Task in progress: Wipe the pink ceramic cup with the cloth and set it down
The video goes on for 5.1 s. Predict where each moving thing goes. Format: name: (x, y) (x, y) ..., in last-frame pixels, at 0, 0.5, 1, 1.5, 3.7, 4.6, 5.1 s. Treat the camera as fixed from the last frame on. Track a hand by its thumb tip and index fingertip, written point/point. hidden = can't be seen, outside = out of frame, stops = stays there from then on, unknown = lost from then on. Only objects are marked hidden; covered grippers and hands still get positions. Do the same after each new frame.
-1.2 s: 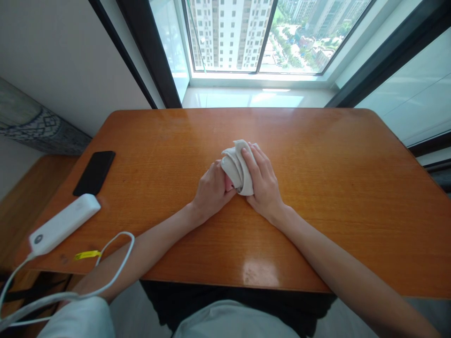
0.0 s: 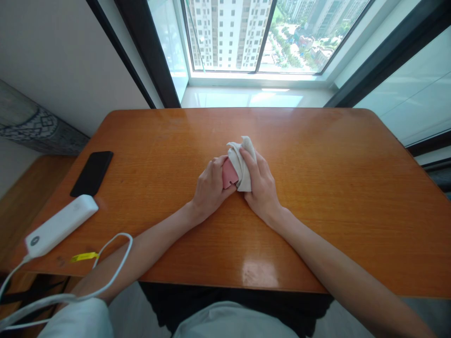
pink ceramic cup: (230, 173) (229, 173) (229, 174) (229, 175) (224, 182) (234, 168) (223, 178)
white cloth: (242, 163) (235, 167) (235, 167) (239, 166) (238, 168) (250, 158) (239, 165)
left hand: (236, 179)/(227, 159) (232, 179)/(231, 167) (231, 179)/(231, 170) (235, 180)/(228, 163) unknown
right hand: (243, 177)/(238, 150) (235, 183)/(217, 169) (233, 185)/(211, 177) (242, 179)/(231, 157) (232, 181)/(219, 169) (244, 170)/(244, 146) (237, 182)/(216, 170)

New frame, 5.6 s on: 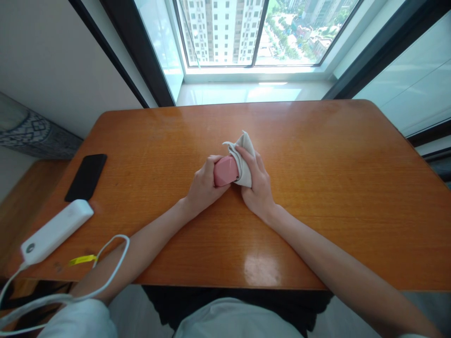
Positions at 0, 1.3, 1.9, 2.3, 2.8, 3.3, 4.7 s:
white cloth: (243, 159) (231, 167) (246, 156) (239, 159) (247, 157) (245, 158) (248, 155)
right hand: (242, 174)/(234, 148) (234, 183)/(211, 169) (244, 174)/(240, 142) (241, 175)/(230, 149) (246, 175)/(239, 144) (245, 177)/(235, 147) (244, 171)/(241, 141)

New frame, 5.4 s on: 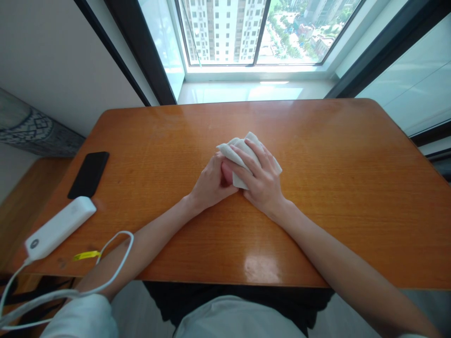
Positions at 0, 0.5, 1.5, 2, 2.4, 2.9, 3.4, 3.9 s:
left hand: (240, 182)/(233, 159) (229, 181)/(230, 157) (231, 181)/(227, 159) (234, 181)/(227, 161) (233, 182)/(227, 160) (235, 181)/(227, 163) stops
right hand: (240, 172)/(222, 162) (245, 171)/(241, 140) (245, 169)/(241, 139) (243, 174)/(231, 149) (243, 174)/(233, 149) (239, 180)/(218, 170) (237, 177)/(217, 165) (242, 174)/(226, 157)

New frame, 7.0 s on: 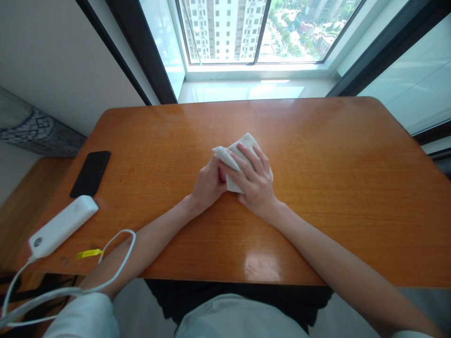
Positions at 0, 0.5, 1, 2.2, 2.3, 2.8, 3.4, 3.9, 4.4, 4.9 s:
pink ceramic cup: (223, 174) (230, 168) (233, 165) (236, 167) (238, 167) (234, 169) (227, 172) (235, 168) stops
white cloth: (240, 161) (245, 156) (251, 152) (253, 151) (257, 152) (238, 168) (240, 161) (253, 152) (240, 164) (254, 154)
left hand: (233, 176)/(230, 165) (236, 177)/(229, 159) (233, 178)/(230, 158) (238, 183)/(234, 150) (237, 182)/(235, 151) unknown
right hand: (239, 179)/(217, 165) (244, 173)/(230, 151) (246, 171)/(238, 144) (245, 169)/(239, 144) (248, 167)/(244, 142) (229, 185)/(208, 185) (238, 180)/(221, 165) (247, 170)/(241, 141) (237, 181)/(216, 171) (246, 171)/(242, 144)

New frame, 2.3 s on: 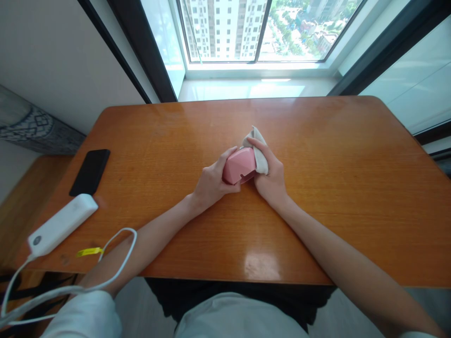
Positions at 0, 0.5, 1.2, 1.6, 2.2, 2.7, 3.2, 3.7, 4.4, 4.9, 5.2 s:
pink ceramic cup: (239, 165) (234, 168) (228, 171) (235, 166) (236, 165) (237, 165) (239, 163) (245, 164) (233, 174) (234, 171) (235, 170)
white cloth: (258, 150) (239, 167) (240, 159) (253, 150) (240, 162) (255, 153) (258, 149) (261, 147) (245, 157) (238, 166) (238, 162)
right hand: (249, 166)/(245, 141) (230, 184)/(209, 184) (238, 179)/(221, 164) (248, 169)/(242, 140) (237, 180)/(216, 169) (246, 169)/(243, 142) (244, 166)/(259, 138) (256, 161)/(255, 146) (238, 173)/(228, 158) (234, 182)/(217, 173) (234, 176)/(224, 163)

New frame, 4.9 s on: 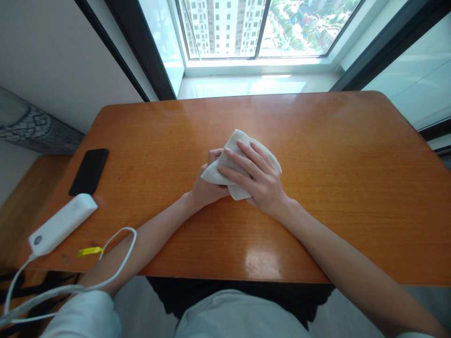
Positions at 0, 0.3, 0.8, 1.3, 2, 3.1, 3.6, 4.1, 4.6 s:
white cloth: (237, 164) (237, 161) (253, 148) (237, 161) (238, 158) (242, 155) (237, 159) stops
right hand: (234, 181)/(216, 171) (234, 175)/(223, 161) (246, 166)/(242, 145) (238, 173)/(229, 153) (239, 170)/(231, 150) (244, 167)/(236, 142) (239, 169)/(226, 149) stops

